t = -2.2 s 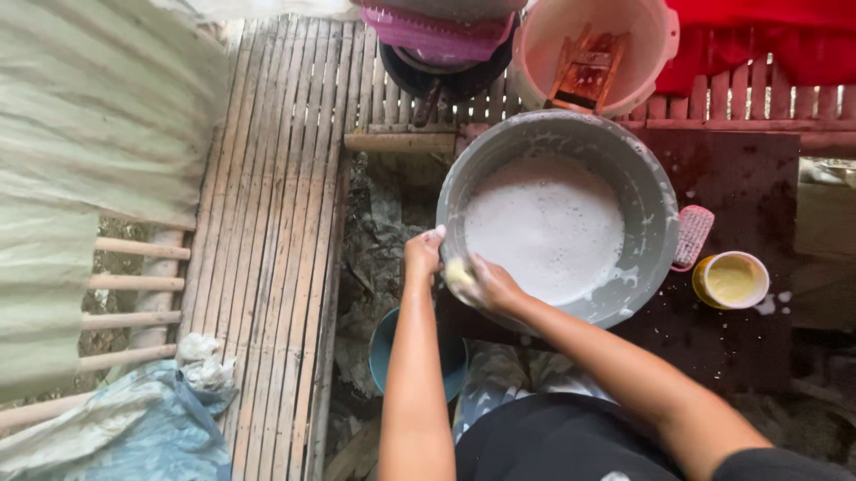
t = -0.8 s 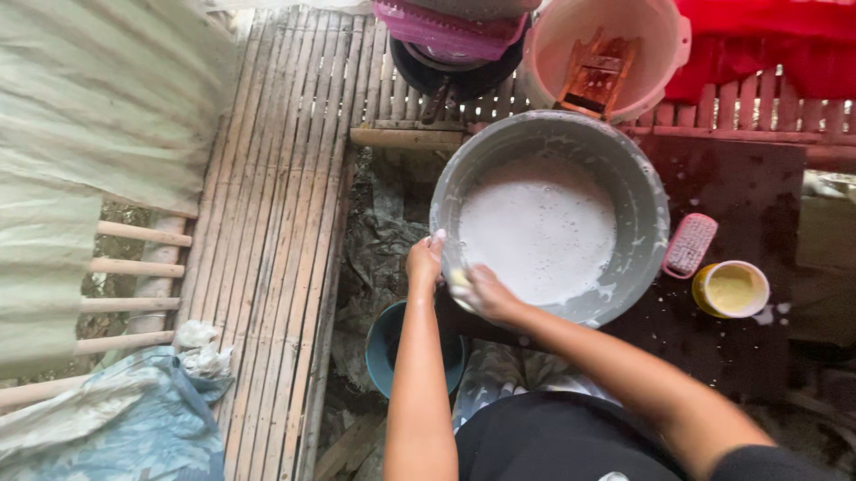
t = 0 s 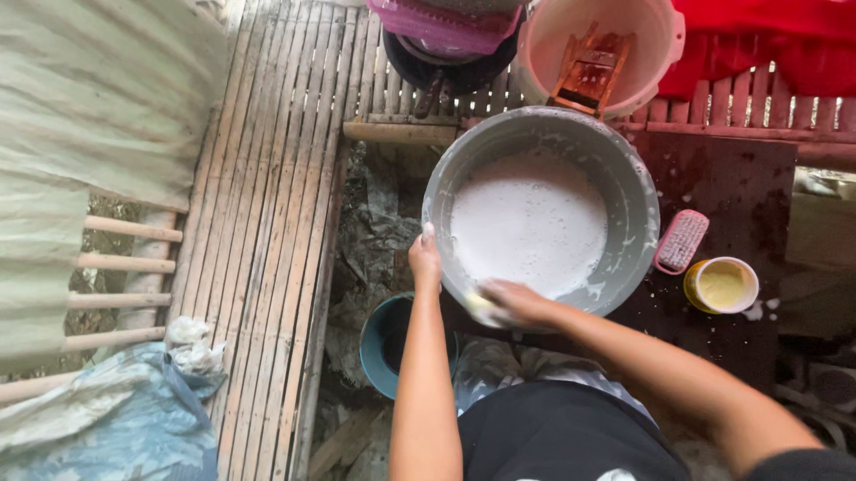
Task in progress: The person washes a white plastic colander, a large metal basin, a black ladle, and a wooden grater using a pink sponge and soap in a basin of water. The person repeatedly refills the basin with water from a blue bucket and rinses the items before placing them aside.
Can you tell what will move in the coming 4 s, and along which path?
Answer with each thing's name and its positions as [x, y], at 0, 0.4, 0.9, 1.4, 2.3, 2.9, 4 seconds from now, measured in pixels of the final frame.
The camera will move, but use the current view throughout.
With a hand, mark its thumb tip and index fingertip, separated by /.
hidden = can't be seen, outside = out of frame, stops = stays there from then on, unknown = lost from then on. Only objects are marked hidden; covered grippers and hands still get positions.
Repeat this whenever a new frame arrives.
large grey basin: [540, 216] [537, 220] [541, 214] [525, 215] [526, 211] [522, 214] [522, 224]
yellow sponge: [480, 305] [467, 299] [477, 292] [486, 287] [527, 307] [548, 307] [575, 134]
left hand: [429, 226]/[439, 236] [438, 250]/[423, 245] [435, 258]/[437, 254] [415, 249]/[420, 248] [411, 242]/[426, 242] [450, 248]/[445, 217] [434, 244]/[407, 214]
right hand: [488, 315]/[480, 297] [471, 314]/[473, 296] [499, 281]/[500, 274] [489, 291]/[482, 285] [531, 320]/[529, 309] [563, 313]/[560, 305] [584, 141]/[581, 128]

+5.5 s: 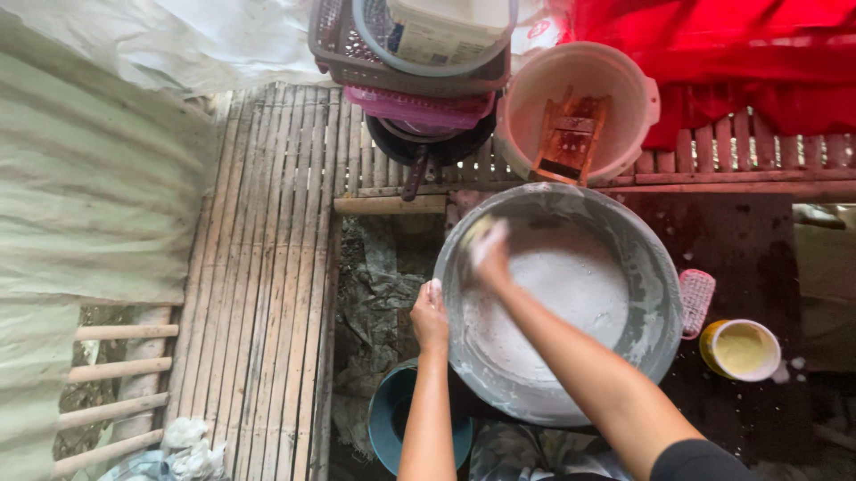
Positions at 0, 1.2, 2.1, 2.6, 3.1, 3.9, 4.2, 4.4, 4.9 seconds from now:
yellow sponge: [479, 234] hidden hidden [489, 226] [549, 358] [529, 227] [555, 203] [515, 234] hidden
right hand: [482, 228]/[483, 228] [602, 332]/[607, 324] [537, 369]/[541, 371] [471, 231]/[470, 232] [547, 382]/[541, 364] [521, 215]/[526, 213] [554, 195]/[554, 194] [506, 230]/[513, 227] [493, 339]/[496, 343]

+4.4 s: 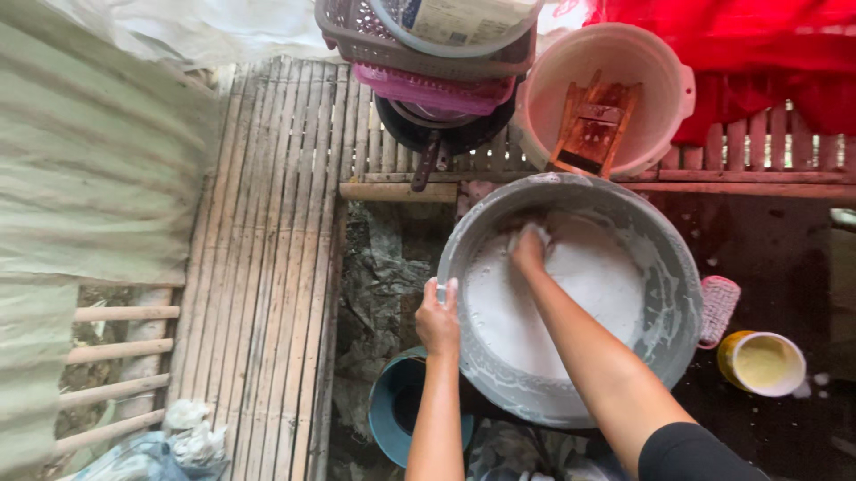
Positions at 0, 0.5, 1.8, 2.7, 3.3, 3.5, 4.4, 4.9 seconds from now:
yellow sponge: [527, 234] hidden [544, 256] [504, 238] [465, 297] [532, 370] [559, 296] [574, 255]
right hand: [517, 229]/[525, 225] [500, 342]/[502, 346] [536, 286]/[532, 281] [501, 232]/[499, 228] [460, 317]/[461, 311] [536, 379]/[525, 369] [488, 320]/[486, 323] [555, 272]/[553, 276]

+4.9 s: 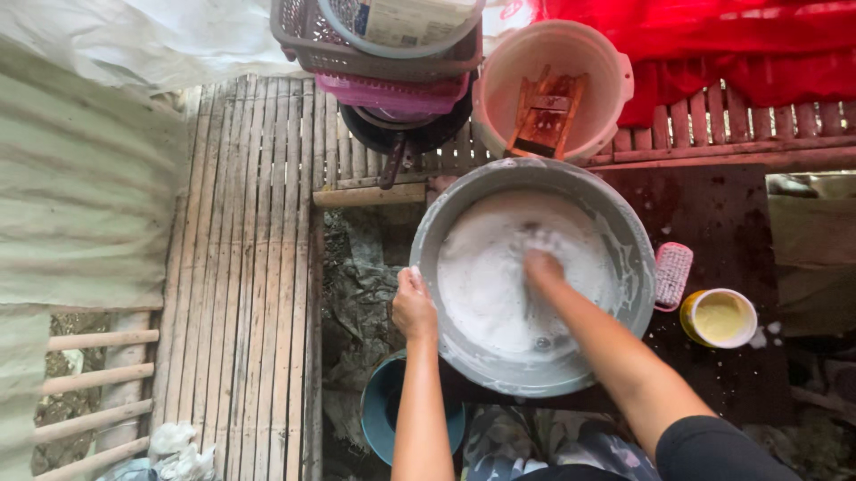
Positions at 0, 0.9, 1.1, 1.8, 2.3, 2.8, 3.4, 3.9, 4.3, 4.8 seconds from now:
large grey basin: [532, 277] [546, 294] [546, 294] [546, 294] [546, 294] [546, 294] [546, 294] [546, 294] [546, 294] [539, 297]
yellow sponge: [538, 242] [551, 278] [552, 261] [562, 259] [536, 276] hidden hidden hidden hidden [728, 323]
left hand: [417, 273]/[413, 274] [513, 269]/[535, 267] [532, 262]/[551, 257] [562, 286]/[544, 262] [514, 260]/[530, 252] [541, 279]/[538, 261] [580, 342]/[572, 336] [517, 357]/[503, 334] [506, 328]/[482, 306] [508, 297]/[492, 284]
right hand: [522, 260]/[522, 265] [544, 248]/[533, 259] [538, 243]/[538, 248] [549, 236]/[541, 235] [522, 256]/[518, 275] [530, 264]/[533, 273] [723, 280]/[748, 268] [723, 310]/[738, 299] [717, 307]/[762, 290] [616, 286]/[617, 264]

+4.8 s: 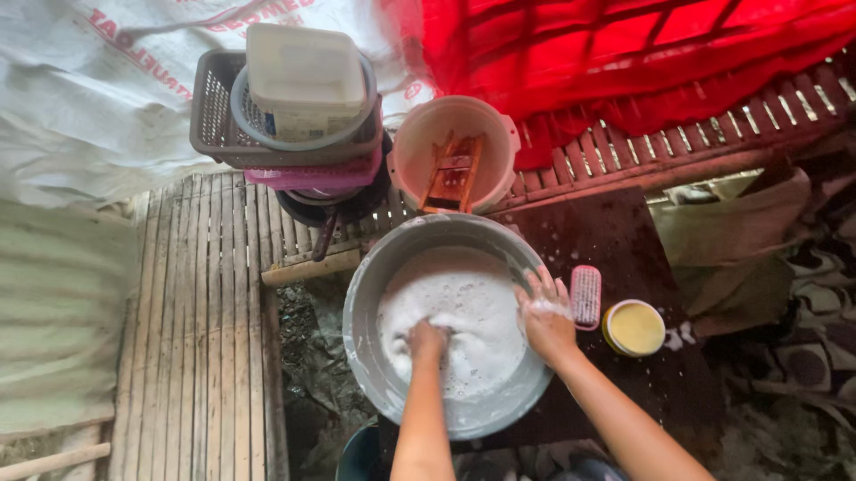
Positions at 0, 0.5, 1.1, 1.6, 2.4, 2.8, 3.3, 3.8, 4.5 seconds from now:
large grey basin: [449, 326] [445, 319] [443, 319] [443, 319] [443, 319] [443, 319] [443, 319] [447, 319] [476, 319]
left hand: [445, 329]/[432, 319] [416, 240]/[395, 242] [476, 334]/[468, 314] [448, 335]/[448, 326] [441, 331]/[432, 330] [444, 331]/[437, 329] [453, 338]/[439, 313] [391, 346]/[351, 326] [394, 362]/[384, 347]
right hand: [522, 305]/[519, 286] [514, 307]/[513, 294] [498, 321]/[493, 299] [451, 342]/[447, 334] [456, 323]/[467, 316] [454, 329]/[464, 321] [467, 345]/[459, 316] [516, 319]/[517, 281] [578, 316]/[583, 308]

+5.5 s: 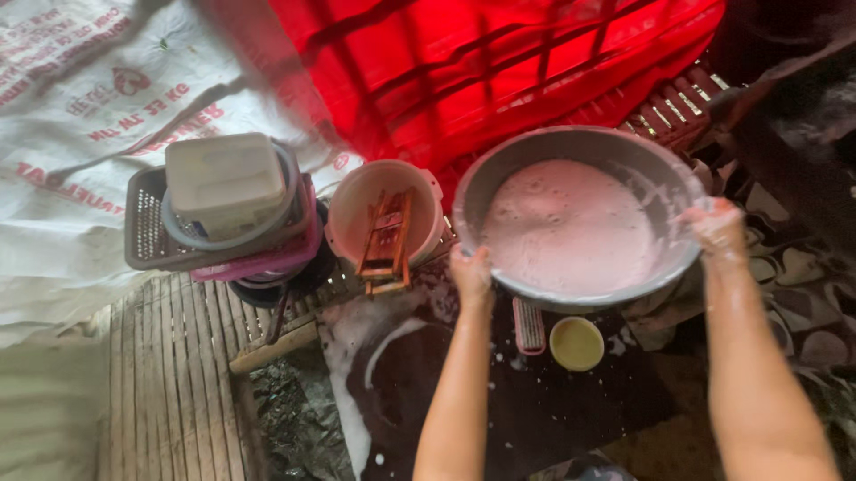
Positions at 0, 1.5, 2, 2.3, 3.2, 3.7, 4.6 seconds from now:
large grey basin: [578, 218] [628, 159] [600, 149] [585, 143] [554, 129] [545, 132] [547, 139]
left hand: [486, 250]/[476, 241] [540, 222]/[530, 212] [557, 217]/[550, 210] [553, 217]/[549, 211] [542, 222]/[528, 210] [535, 237]/[530, 223] [463, 246]/[470, 245]
right hand: [685, 213]/[688, 205] [681, 144]/[700, 133] [653, 127]/[665, 117] [628, 119]/[641, 113] [515, 121]/[512, 84] [502, 125]/[497, 91] [608, 141]/[619, 111]

